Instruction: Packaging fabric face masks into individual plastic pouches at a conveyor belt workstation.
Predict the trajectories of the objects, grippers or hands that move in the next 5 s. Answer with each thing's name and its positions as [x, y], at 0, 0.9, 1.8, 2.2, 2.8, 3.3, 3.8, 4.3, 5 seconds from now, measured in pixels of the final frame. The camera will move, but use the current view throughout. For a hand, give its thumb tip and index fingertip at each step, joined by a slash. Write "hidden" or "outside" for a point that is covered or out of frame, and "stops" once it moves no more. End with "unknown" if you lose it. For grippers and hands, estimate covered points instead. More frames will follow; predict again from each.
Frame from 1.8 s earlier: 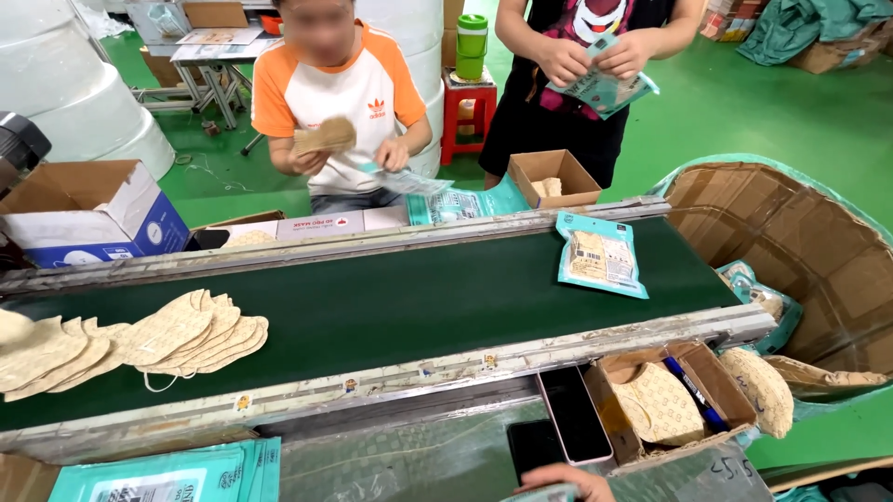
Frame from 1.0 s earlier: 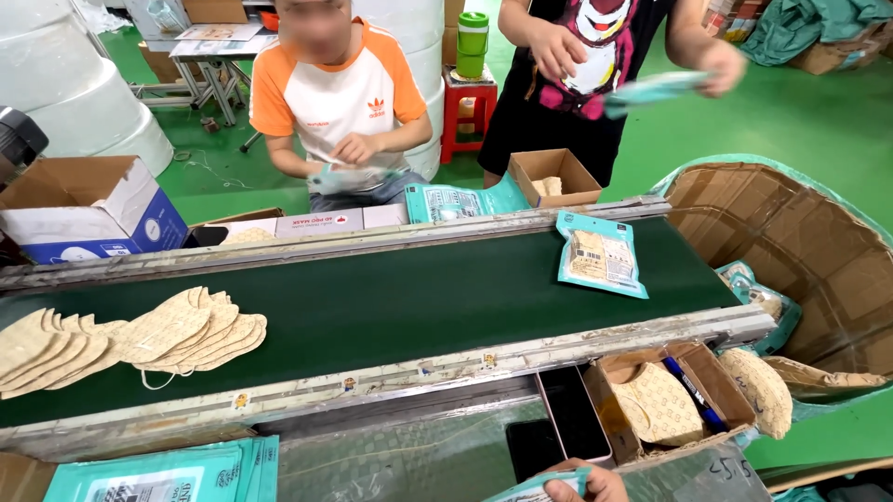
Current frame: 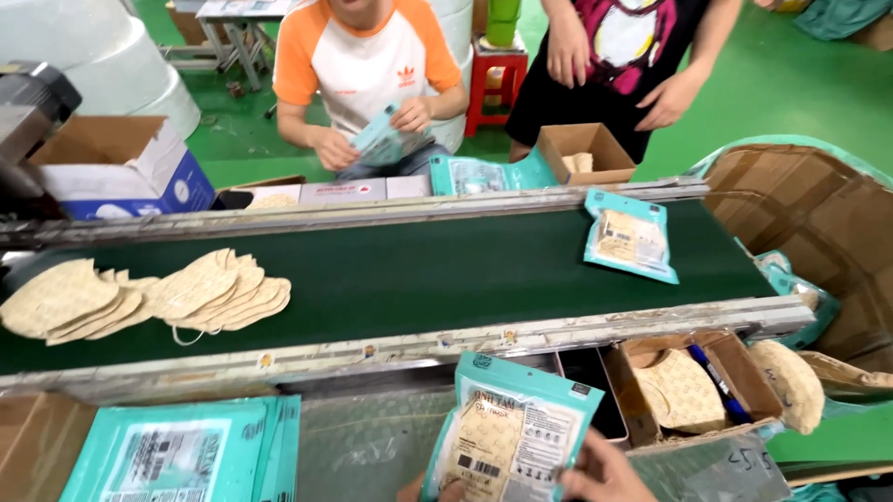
teal pouch filled with masks: [509, 435] [604, 238] stops
stack of beige face masks: [220, 293] [220, 293] [365, 270] [450, 430] [454, 455] [456, 454] [470, 449] [451, 460] [450, 452]
right hand: [566, 466]/[558, 425] [481, 464]/[467, 446] [506, 457]/[492, 443] [517, 415]/[499, 412] [498, 468]/[478, 411] [492, 462]/[481, 415] [499, 500]/[490, 413] [477, 482]/[467, 418] [470, 495]/[468, 399]

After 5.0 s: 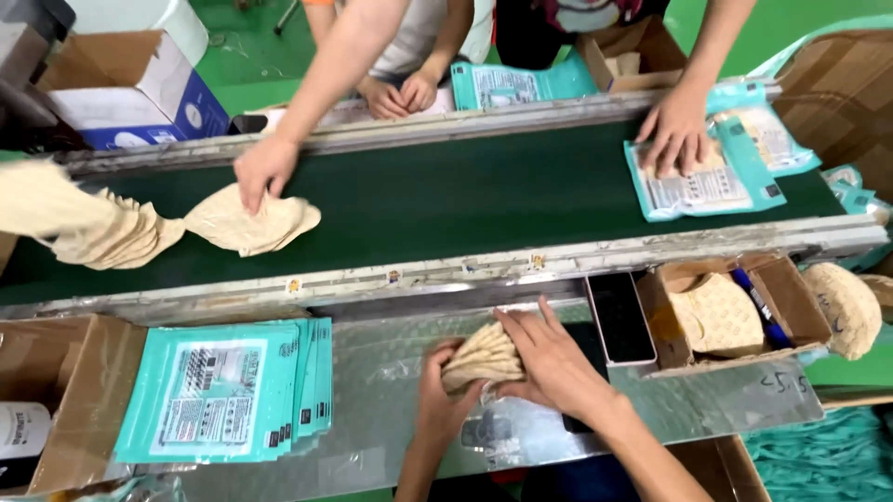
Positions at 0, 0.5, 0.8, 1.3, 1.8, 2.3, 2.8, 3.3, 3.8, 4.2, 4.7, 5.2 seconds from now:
stack of beige face masks: [483, 358] [485, 354] [482, 347] [479, 337] [481, 345] [488, 357] [487, 364] [477, 356] [474, 366] [476, 367] [474, 380] [488, 344]
left hand: [485, 383]/[455, 350] [494, 378]/[459, 328] [499, 374]/[457, 323] [490, 362]/[460, 327] [483, 373]/[456, 340] [487, 382]/[460, 341] [486, 388]/[462, 349] [480, 374]/[456, 350] [493, 388]/[458, 350] [487, 391]/[464, 358] [469, 397]/[441, 353] [476, 365]/[455, 336]
right hand: [503, 396]/[500, 310] [500, 398]/[500, 300] [489, 391]/[495, 298] [488, 394]/[500, 287] [513, 325]/[515, 287] [515, 317]/[506, 312] [516, 324]/[506, 322] [509, 325]/[510, 323] [487, 378]/[481, 312] [468, 413]/[471, 323] [501, 390]/[495, 361] [487, 375]/[495, 335]

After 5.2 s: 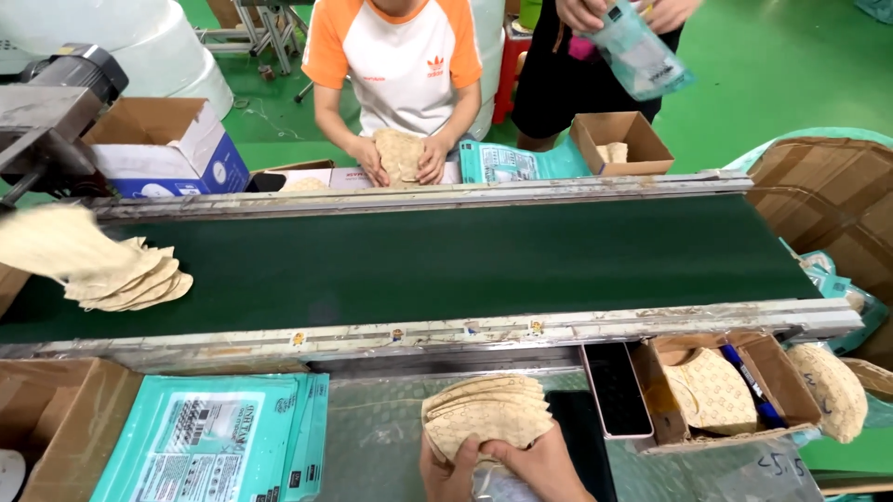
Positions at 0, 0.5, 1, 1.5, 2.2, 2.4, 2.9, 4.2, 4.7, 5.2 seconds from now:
stack of beige face masks: [486, 416] [482, 417] [482, 448] [474, 461] [474, 469] [509, 465] [525, 473] [440, 486] [486, 371] [473, 370]
teal plastic pouch with clear window: [199, 442] [199, 442] [199, 442] [199, 442] [199, 442] [173, 450] [175, 447] [353, 484] [362, 488] [360, 487]
left hand: [472, 437]/[451, 405] [473, 439]/[437, 402] [479, 464]/[468, 433] [471, 483]/[464, 439] [323, 461]/[308, 432] [252, 461]/[218, 441] [239, 460]/[224, 447] [422, 495]/[408, 463] [420, 485]/[410, 460] [409, 488]/[399, 463]
right hand: [485, 449]/[493, 406] [495, 437]/[508, 381] [501, 475]/[483, 406] [475, 498]/[461, 407] [476, 484]/[465, 451] [514, 474]/[503, 444] [531, 484]/[524, 449] [444, 481]/[440, 467] [486, 391]/[487, 362] [502, 385]/[481, 344]

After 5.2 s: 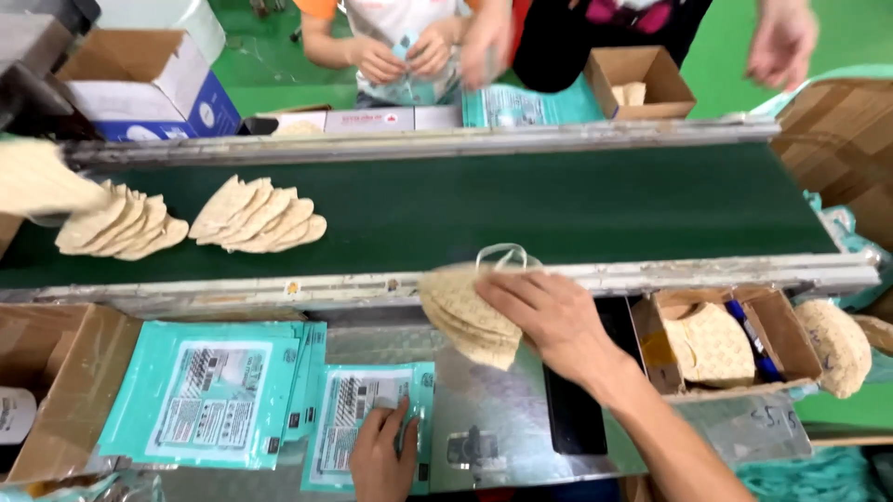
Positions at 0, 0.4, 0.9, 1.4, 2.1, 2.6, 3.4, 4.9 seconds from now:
stack of beige face masks: [477, 310] [465, 439] [456, 448] [474, 438] [504, 408] [501, 419] [496, 410] [513, 432]
teal plastic pouch with clear window: [367, 423] [387, 393] [384, 399] [396, 372] [395, 348] [412, 344] [416, 346] [410, 355]
left hand: [414, 424]/[404, 401] [426, 421]/[420, 394] [422, 432]/[421, 399] [393, 422]/[390, 398] [441, 397]/[435, 374] [459, 399]/[457, 373] [478, 394]/[473, 369] [496, 390]/[488, 357]
right hand: [506, 324]/[485, 284] [474, 429]/[467, 407] [471, 448]/[455, 417] [480, 441]/[467, 410] [502, 410]/[496, 392] [489, 420]/[482, 393] [485, 411]/[483, 383] [507, 400]/[520, 408]

